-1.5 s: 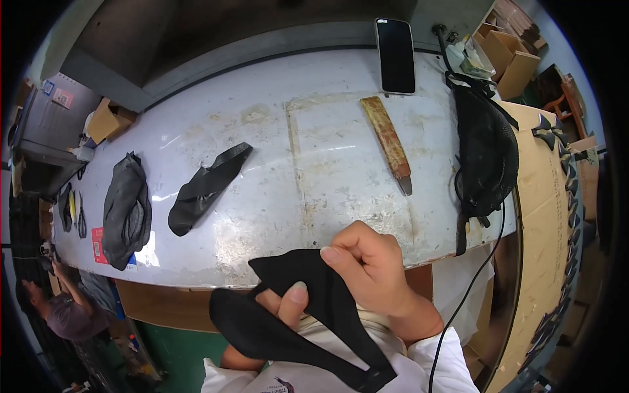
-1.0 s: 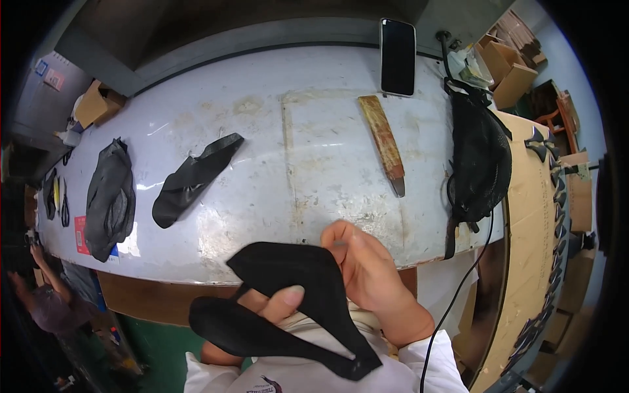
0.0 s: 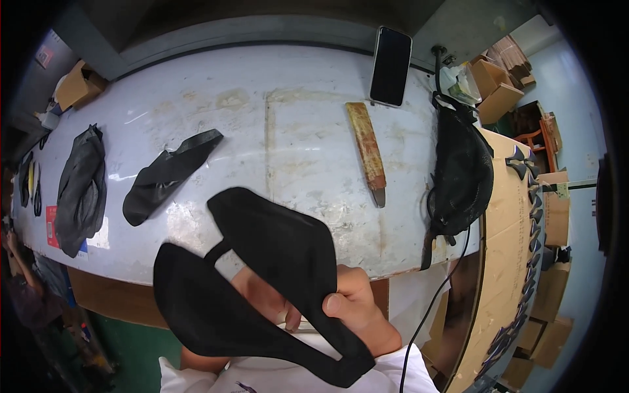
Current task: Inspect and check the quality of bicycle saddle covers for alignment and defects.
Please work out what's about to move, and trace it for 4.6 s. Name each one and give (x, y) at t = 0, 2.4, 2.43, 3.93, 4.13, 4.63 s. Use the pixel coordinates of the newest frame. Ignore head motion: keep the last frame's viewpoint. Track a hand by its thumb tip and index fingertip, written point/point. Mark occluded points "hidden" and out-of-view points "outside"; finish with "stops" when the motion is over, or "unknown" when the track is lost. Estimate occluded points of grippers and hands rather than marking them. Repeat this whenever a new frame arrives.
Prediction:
black bicycle saddle with cutout: (285, 285) (283, 309) (282, 309) (321, 316) (319, 318) (294, 151)
left hand: (266, 312)/(293, 280) (280, 268)/(279, 287) (282, 270)/(276, 286) (303, 265)/(308, 265) (303, 264)/(309, 272) (280, 116)/(266, 85)
right hand: (320, 298)/(298, 304) (301, 274)/(308, 244) (301, 273)/(308, 245) (328, 263)/(333, 287) (321, 263)/(325, 282) (364, 277)/(355, 266)

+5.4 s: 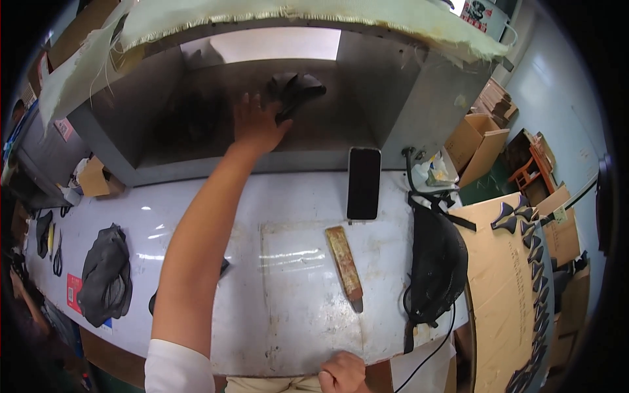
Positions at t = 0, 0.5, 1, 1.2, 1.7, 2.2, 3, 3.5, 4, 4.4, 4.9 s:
black bicycle saddle with cutout: (293, 92) (273, 178) (251, 384) (264, 387) outside (268, 390) outside (279, 392) (263, 385) (253, 382) (289, 390)
left hand: (288, 120)/(273, 103) (269, 204)/(259, 199) (272, 385)/(268, 367) (284, 387)/(281, 370) outside/(280, 386) (266, 385)/(265, 376) (265, 363)/(268, 358) (260, 360)/(261, 355) (236, 353)/(240, 348) (217, 344)/(222, 334) (277, 382)/(279, 368)
right hand: (321, 369)/(324, 368) (326, 363)/(329, 362) (282, 372)/(289, 358) (270, 379)/(281, 368) (274, 376)/(284, 380) (275, 369)/(281, 377) (279, 383)/(285, 389) outside outside outside outside/(286, 381)

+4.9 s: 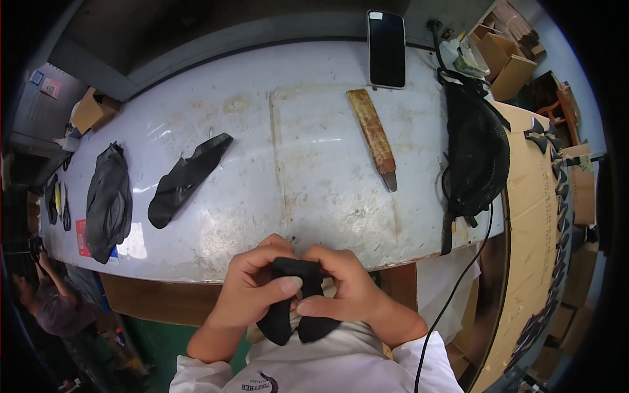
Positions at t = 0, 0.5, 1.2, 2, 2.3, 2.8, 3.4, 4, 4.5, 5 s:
black bicycle saddle with cutout: (307, 293) (311, 285) (288, 308) (251, 254) (263, 270) (295, 235) (287, 240) (280, 250) (230, 237) (242, 266)
left hand: (292, 284)/(295, 264) (293, 274)/(287, 281) (303, 267)/(299, 295) (266, 270)/(260, 251) (235, 238)/(252, 253) (310, 301)/(321, 299) (307, 316)/(300, 302) (291, 253)/(308, 278) (279, 283)/(276, 257) (243, 290)/(264, 275)
right hand: (299, 301)/(305, 284) (314, 294)/(311, 278) (332, 268)/(316, 257) (289, 288)/(271, 250) (296, 285)/(272, 251) (323, 263)/(304, 225) (319, 251)/(298, 221) (308, 259)/(289, 229) (325, 251)/(348, 201) (303, 288)/(301, 266)

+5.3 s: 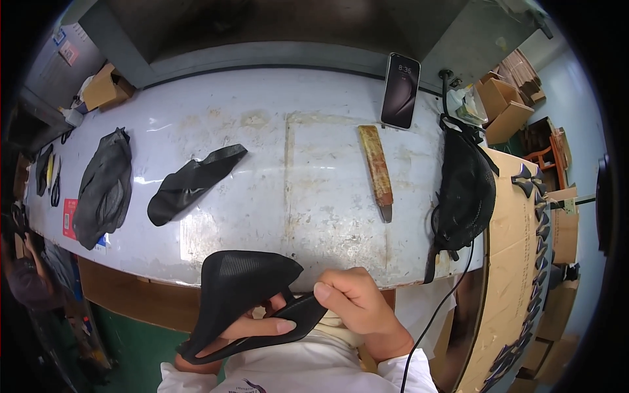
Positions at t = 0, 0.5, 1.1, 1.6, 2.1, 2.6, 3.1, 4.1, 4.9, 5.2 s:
black bicycle saddle with cutout: (246, 295) (263, 309) (264, 302) (267, 297) (275, 295) (269, 306) (272, 311) (231, 315) (240, 321) (245, 321)
left hand: (293, 317)/(288, 283) (298, 315)/(304, 302) (288, 293)/(291, 281) (282, 276)/(272, 264) (278, 263)/(289, 267) (314, 314)/(314, 292) (269, 342)/(258, 320) (203, 332)/(195, 322) (221, 337)/(206, 336) (211, 341)/(209, 339)
right hand: (315, 289)/(329, 301) (333, 268)/(326, 290) (330, 286)/(325, 300) (318, 292)/(308, 308) (314, 290)/(316, 303) (324, 287)/(330, 302) (346, 294)/(332, 285) (269, 281)/(266, 258) (268, 294)/(268, 271) (272, 284)/(273, 261)

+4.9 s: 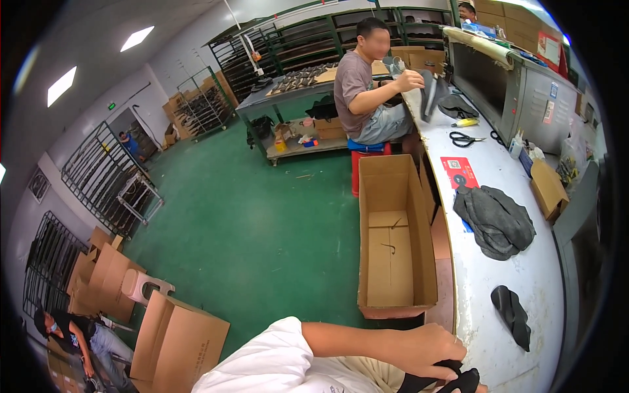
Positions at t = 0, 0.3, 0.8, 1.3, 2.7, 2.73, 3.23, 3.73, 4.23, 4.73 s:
black bicycle saddle with cutout: (442, 378) (442, 382) (444, 392) outside outside outside outside outside outside outside
left hand: (450, 374)/(443, 359) (456, 372)/(442, 363) (465, 377)/(452, 366) outside outside outside outside outside outside outside
right hand: (454, 392)/(467, 387) (458, 392)/(469, 388) outside outside outside outside outside outside outside outside

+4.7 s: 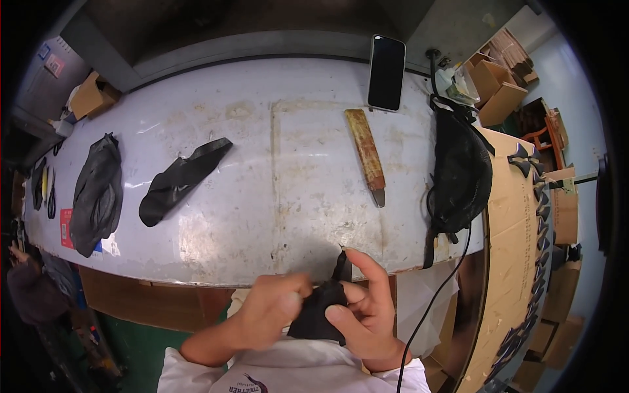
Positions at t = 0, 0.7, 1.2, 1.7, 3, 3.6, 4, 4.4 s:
black bicycle saddle with cutout: (322, 307) (325, 293) (332, 294) (347, 284) (173, 273) (168, 289) (175, 309) (184, 303)
left hand: (306, 293)/(303, 306) (307, 271)/(305, 294) (309, 274)/(307, 287) (350, 316)/(340, 287) (173, 332)/(211, 324) (230, 365)/(232, 339) (264, 384)/(253, 351) (226, 369)/(206, 340)
right hand: (328, 313)/(345, 252) (333, 297)/(360, 231) (349, 278)/(368, 224) (369, 261)/(387, 220) (248, 330)/(234, 289) (266, 334)/(256, 295) (279, 345)/(275, 311) (285, 331)/(276, 310)

